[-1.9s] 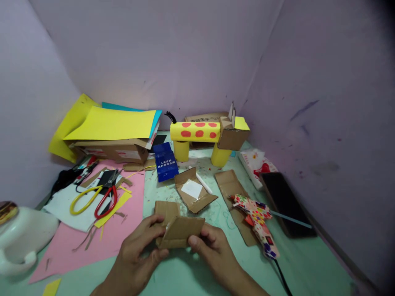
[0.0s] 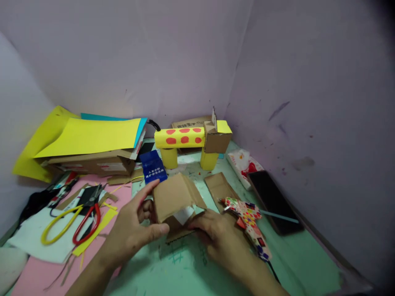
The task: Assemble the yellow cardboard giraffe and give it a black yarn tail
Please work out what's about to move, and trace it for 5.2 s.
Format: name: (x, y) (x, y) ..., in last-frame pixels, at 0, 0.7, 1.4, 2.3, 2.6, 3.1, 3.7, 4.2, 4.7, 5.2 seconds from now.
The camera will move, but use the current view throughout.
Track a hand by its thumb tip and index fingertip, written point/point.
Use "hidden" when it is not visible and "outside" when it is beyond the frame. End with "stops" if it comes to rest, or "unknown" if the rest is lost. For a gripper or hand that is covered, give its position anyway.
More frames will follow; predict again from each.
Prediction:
plain folded cardboard piece: (175, 196) (180, 215) (174, 207) (175, 203) (176, 202) (179, 199) (180, 202) (180, 200) (182, 201) (165, 199)
folded cardboard piece with white label: (184, 224) (184, 241) (177, 227) (176, 221) (176, 222) (189, 214) (189, 215) (189, 216) (183, 221) (173, 220)
left hand: (170, 220)/(157, 181) (172, 236)/(170, 198) (167, 227)/(162, 194) (172, 231)/(161, 187) (176, 231)/(163, 186) (181, 218)/(164, 184) (174, 213)/(173, 186) (180, 220)/(177, 191) (179, 223)/(169, 197) (148, 206)/(148, 194)
right hand: (199, 229)/(184, 228) (190, 244)/(201, 189) (176, 241)/(185, 179) (172, 230)/(185, 182) (176, 219)/(185, 183) (196, 199)/(188, 186) (195, 195)/(192, 184) (195, 198)/(194, 184) (179, 212)/(188, 190) (178, 240)/(189, 179)

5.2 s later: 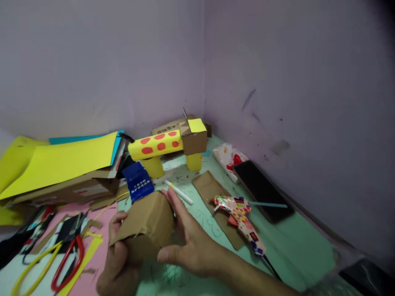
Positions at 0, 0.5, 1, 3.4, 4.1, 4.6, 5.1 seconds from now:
plain folded cardboard piece: (142, 219) (146, 216) (145, 239) (164, 248) (162, 245) (167, 235) (166, 236)
folded cardboard piece with white label: (151, 243) (143, 240) (170, 230) (161, 221) (160, 220) (162, 214) (162, 215)
left hand: (120, 233)/(126, 216) (121, 226)/(128, 213) (145, 268)/(120, 238) unknown
right hand: (154, 267)/(168, 189) (158, 267)/(162, 193) (163, 278)/(164, 207) (175, 225)/(168, 215) (168, 218)/(165, 211) (174, 211)/(170, 205) (175, 214)/(170, 207)

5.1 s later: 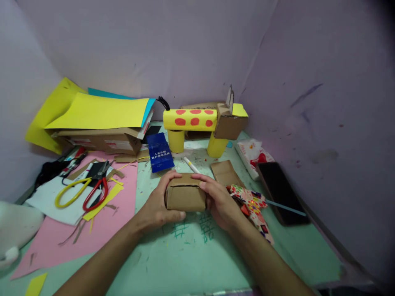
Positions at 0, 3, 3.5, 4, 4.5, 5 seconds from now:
plain folded cardboard piece: (186, 198) (182, 197) (181, 205) (194, 193) stops
folded cardboard piece with white label: (185, 180) (185, 180) (180, 186) (179, 193) (195, 178) (196, 178)
left hand: (187, 216)/(181, 177) (175, 199)/(174, 180) (179, 198)/(173, 177) (170, 171)/(181, 172) (174, 180)/(183, 173) (177, 182)/(184, 174)
right hand: (199, 182)/(192, 177) (200, 204)/(197, 174) (197, 193)/(193, 174) (206, 173)/(194, 175) stops

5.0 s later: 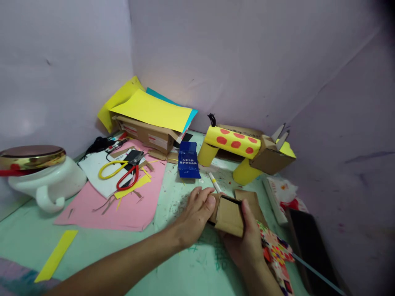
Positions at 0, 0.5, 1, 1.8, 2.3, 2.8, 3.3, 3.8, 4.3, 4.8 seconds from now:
plain folded cardboard piece: (228, 216) (237, 216) (240, 219) (235, 219) (233, 216) (233, 214) (233, 204) (186, 192) stops
folded cardboard piece with white label: (227, 197) (233, 199) (234, 202) (230, 198) (228, 196) (227, 194) (227, 187) (208, 196) (201, 210) (218, 219)
scissors with red and yellow handles: (123, 169) (123, 169) (123, 169) (123, 169) (123, 169) (123, 169) (123, 169) (123, 169) (123, 169) (132, 167)
left hand: (213, 196)/(214, 189) (234, 247)/(227, 193) (227, 238)/(232, 198) (211, 237)/(217, 197) (211, 234)/(212, 191) (211, 229)/(211, 189) (200, 204)/(203, 202) (181, 193)/(190, 194) (182, 179)/(184, 187) (123, 175)/(125, 171)
right hand: (240, 198)/(226, 194) (242, 197)/(227, 197) (242, 198)/(226, 197) (246, 259)/(229, 188) (240, 249)/(232, 195) (246, 228)/(231, 190) (236, 216)/(233, 189) (243, 205)/(234, 186) (220, 197)/(205, 191) (218, 195)/(213, 200)

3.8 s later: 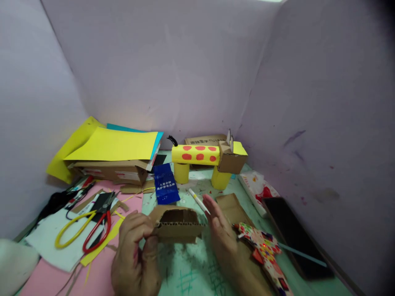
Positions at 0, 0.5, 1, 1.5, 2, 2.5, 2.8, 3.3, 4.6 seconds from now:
folded cardboard piece with white label: (179, 226) (173, 248) (199, 246) (189, 246) (222, 211) (208, 226) (202, 228) (187, 225) (230, 199)
scissors with red and yellow handles: (90, 225) (90, 225) (101, 218) (86, 221) (129, 229) (171, 236) (177, 235) (148, 234) (166, 233)
left hand: (150, 235)/(158, 234) (146, 220)/(153, 226) (90, 232)/(93, 225) (105, 202)/(97, 200) unknown
right hand: (217, 219)/(208, 200) (186, 226)/(177, 221) (195, 217)/(190, 224) (197, 218)/(189, 214) (236, 205)/(227, 191) (216, 221)/(203, 210) (215, 230)/(196, 219) (181, 263)/(170, 272) (227, 192)/(217, 184)

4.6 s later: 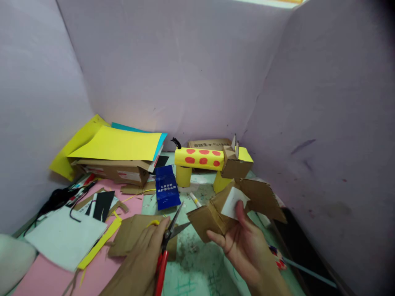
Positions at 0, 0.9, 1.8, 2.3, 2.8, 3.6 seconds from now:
folded cardboard piece with white label: (233, 207) (227, 212) (227, 211) (221, 216) (222, 214) (217, 217)
scissors with red and yellow handles: (165, 238) (169, 241) (166, 246) (166, 240) (167, 245) (167, 246)
left hand: (162, 241)/(171, 220) (160, 259)/(175, 223) (161, 254)/(172, 233) (163, 250)/(173, 225) (157, 256)/(172, 228) (170, 257)/(174, 239)
right hand: (231, 200)/(220, 190) (223, 205)/(215, 193) (225, 205)/(217, 194) (219, 206)/(206, 198) (221, 207)/(210, 197) (218, 210)/(210, 197)

